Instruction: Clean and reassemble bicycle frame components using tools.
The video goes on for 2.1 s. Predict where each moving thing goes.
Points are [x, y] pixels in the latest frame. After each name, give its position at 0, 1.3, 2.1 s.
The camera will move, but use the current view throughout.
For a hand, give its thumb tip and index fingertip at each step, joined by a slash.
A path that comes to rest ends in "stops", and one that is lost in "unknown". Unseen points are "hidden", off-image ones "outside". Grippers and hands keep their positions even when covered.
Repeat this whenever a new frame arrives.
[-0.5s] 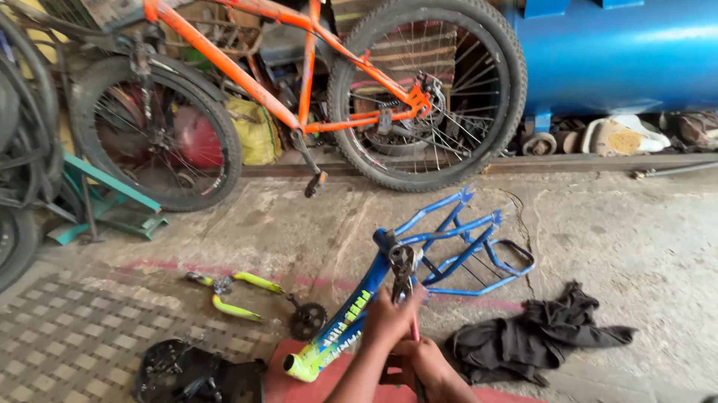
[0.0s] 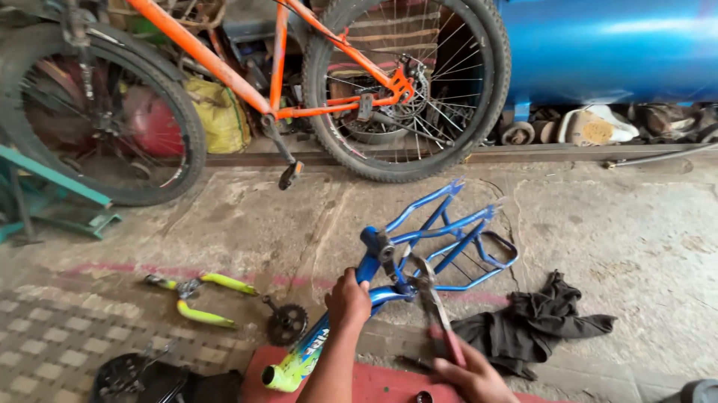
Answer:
blue and neon-yellow bicycle frame: [379, 274] [407, 304] [376, 284]
left hand: [366, 282]/[354, 271] [403, 333]/[400, 325] [385, 305]/[391, 300]
right hand: [438, 363]/[428, 333] [464, 263]/[477, 249] [474, 290]/[470, 285]

